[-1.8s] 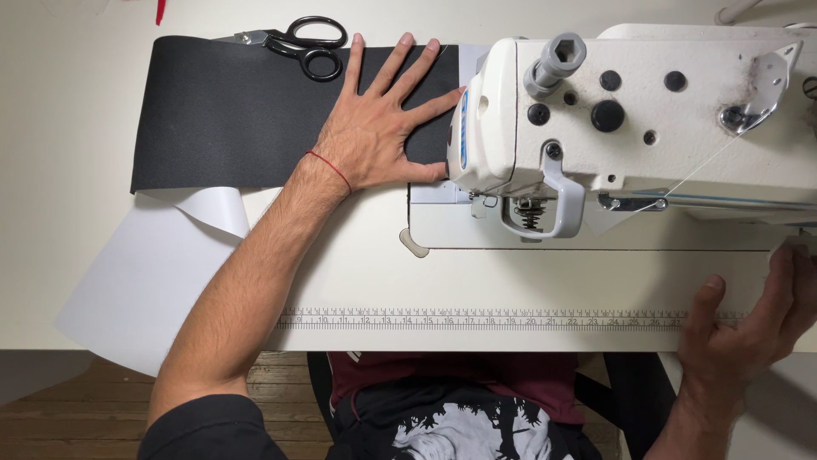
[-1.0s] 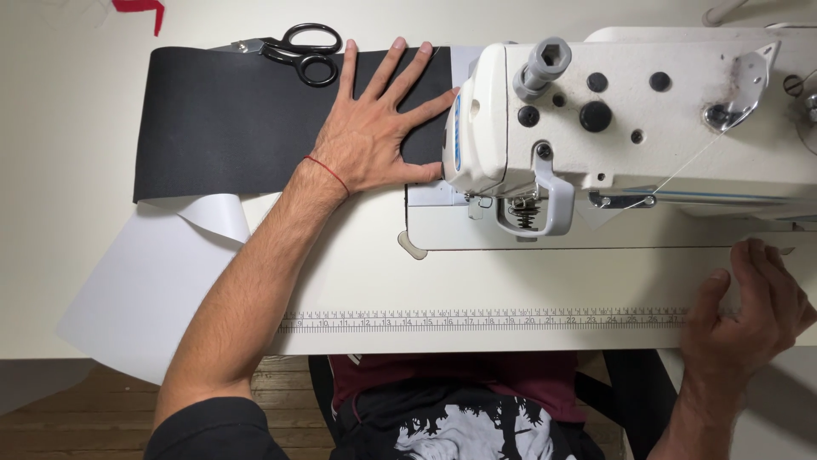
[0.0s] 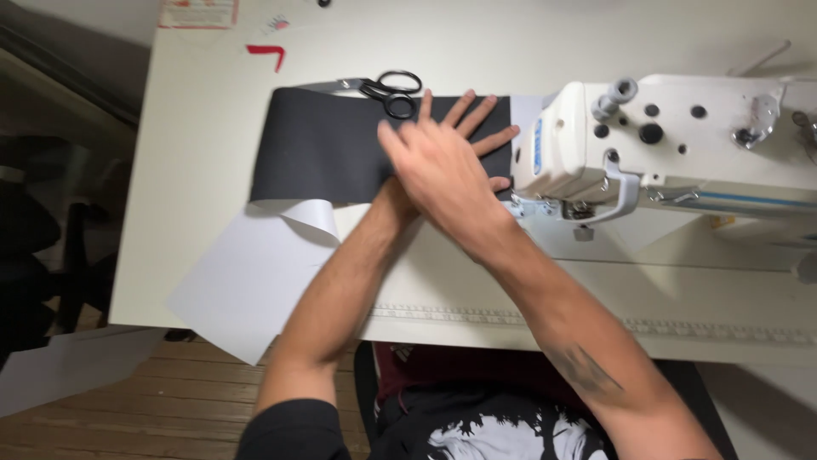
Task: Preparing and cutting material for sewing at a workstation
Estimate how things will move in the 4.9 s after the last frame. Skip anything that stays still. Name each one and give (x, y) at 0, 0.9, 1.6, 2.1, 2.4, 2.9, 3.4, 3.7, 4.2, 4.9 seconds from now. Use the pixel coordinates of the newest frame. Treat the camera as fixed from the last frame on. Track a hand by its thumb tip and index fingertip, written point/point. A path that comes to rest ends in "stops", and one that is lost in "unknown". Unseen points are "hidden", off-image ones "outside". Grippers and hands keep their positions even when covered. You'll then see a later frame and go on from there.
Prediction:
black-handled scissors: (370, 88) (414, 253) (456, 248) (451, 225) (402, 222) (347, 129) (380, 198) (485, 290) (639, 279) hidden
black and white fabric strip with eyelets: (364, 147) (386, 172) (362, 192) (354, 195) (348, 194) (340, 215) (332, 206) (345, 209) (305, 276) outside
left hand: (505, 196)/(519, 136) (514, 116)/(492, 109) (363, 93)/(351, 118) (333, 90)/(340, 98) (327, 85)/(335, 99) (328, 80)/(329, 95) (291, 76)/(275, 73) (383, 130)/(351, 124) (327, 200)/(287, 197) outside
right hand: (408, 137)/(388, 117) (456, 279)/(431, 240) (478, 261)/(431, 285) (451, 228)/(430, 242) (441, 242)/(385, 257) (358, 117)/(336, 153) (364, 228)/(363, 224) (508, 328)/(491, 289) (636, 319)/(658, 282) (264, 436)/(245, 419)

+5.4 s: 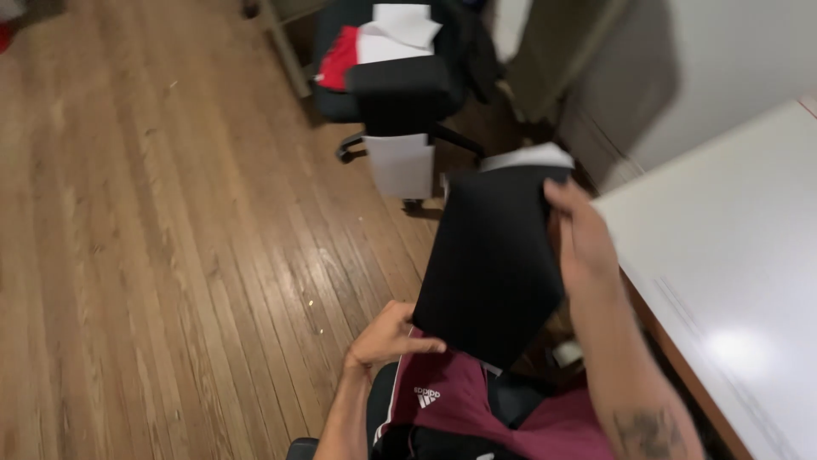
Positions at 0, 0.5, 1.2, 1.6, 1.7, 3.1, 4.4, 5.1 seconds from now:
black and white fabric strip with eyelets: (492, 262) (406, 75) (414, 89) stops
left hand: (447, 353)/(438, 335) (394, 165)/(386, 160) (395, 193)/(384, 184) (322, 289)/(315, 277) (292, 325)/(282, 312) outside outside outside
right hand: (558, 191)/(551, 166) outside (459, 153)/(470, 136) (393, 174)/(395, 159) (349, 190)/(349, 173) outside outside outside

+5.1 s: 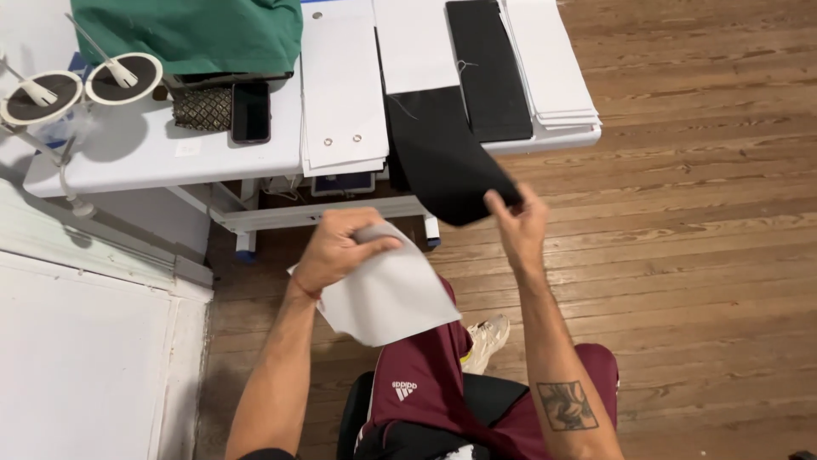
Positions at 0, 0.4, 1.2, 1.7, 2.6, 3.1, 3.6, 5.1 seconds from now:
white fabric panel: (383, 291) (489, 361) outside outside outside hidden hidden hidden
black and white fabric strip: (437, 143) (541, 197) hidden hidden outside hidden hidden outside
left hand: (405, 242)/(395, 245) (509, 328)/(504, 320) outside outside unknown
right hand: (486, 193)/(493, 189) (675, 193)/(687, 197) unknown

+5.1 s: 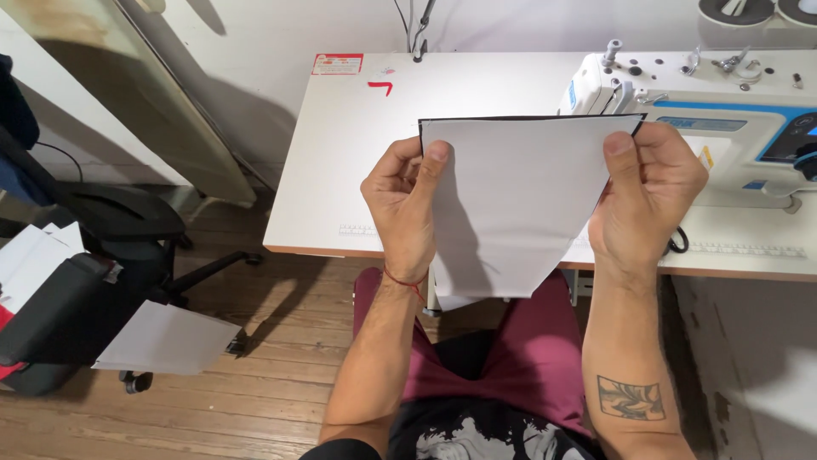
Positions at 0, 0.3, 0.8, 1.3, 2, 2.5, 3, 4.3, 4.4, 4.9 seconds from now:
white fabric panel: (513, 204) (508, 207) (401, 173) (440, 112) (446, 219) (451, 206) (451, 201) (458, 194) stops
black and white fabric strip: (479, 299) (462, 306) (424, 291) (205, 168) (327, 196) (348, 173) (349, 168) (360, 162) stops
left hand: (439, 147)/(440, 157) (431, 149)/(434, 155) (298, 79)/(291, 68) (526, 66)/(514, 63) (545, 185)/(546, 184) (544, 176)/(539, 178) (542, 178)/(537, 178) (557, 208)/(552, 180) stops
right hand: (614, 132)/(627, 169) (610, 135)/(616, 164) (483, 154)/(495, 148) (556, 156)/(571, 146) (563, 247)/(567, 259) (563, 250)/(580, 261) (565, 235)/(579, 249) (564, 232)/(573, 251) (566, 231)/(574, 249) (575, 241)/(572, 232)

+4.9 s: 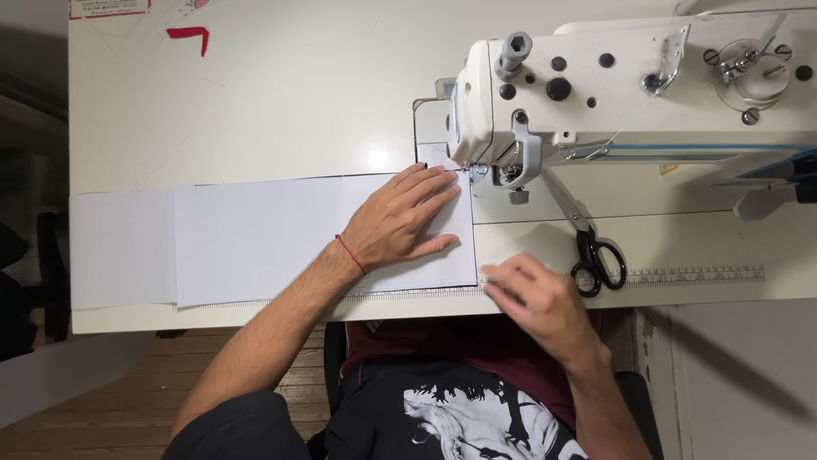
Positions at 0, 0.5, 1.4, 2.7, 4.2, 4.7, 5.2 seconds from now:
black and white fabric strip: (134, 248) (129, 247) (126, 240) stops
right hand: (487, 285)/(483, 273) (482, 298)/(473, 282) (481, 290)/(473, 278) (703, 235)/(745, 205) (709, 234)/(716, 207) (712, 239)/(765, 214) (475, 283)/(467, 258)

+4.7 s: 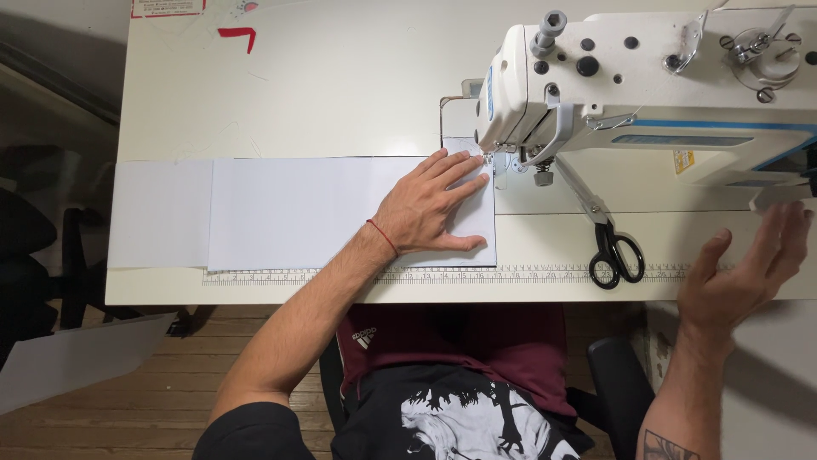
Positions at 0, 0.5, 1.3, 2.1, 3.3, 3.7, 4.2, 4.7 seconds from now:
white fabric panel: (351, 212) (354, 209) (353, 197) (355, 180) (355, 149) (354, 140) (352, 129) (351, 118)
black and white fabric strip: (170, 213) (173, 211) (177, 202) (182, 182) (184, 153) (184, 145) (187, 134) (187, 123)
left hand: (484, 246)/(486, 179) (487, 242)/(486, 171) (492, 225)/(493, 179) (482, 216)/(494, 182) (485, 186)/(475, 164) (485, 174)/(482, 150) (482, 166)/(485, 138) (483, 157)/(488, 128)
right hand: (731, 231)/(783, 207) (498, 270)/(491, 245) (497, 251)/(488, 236) (497, 236)/(489, 222) (490, 207)/(486, 191) (493, 202)/(489, 180) (492, 200)/(489, 174) (678, 193)/(683, 188)

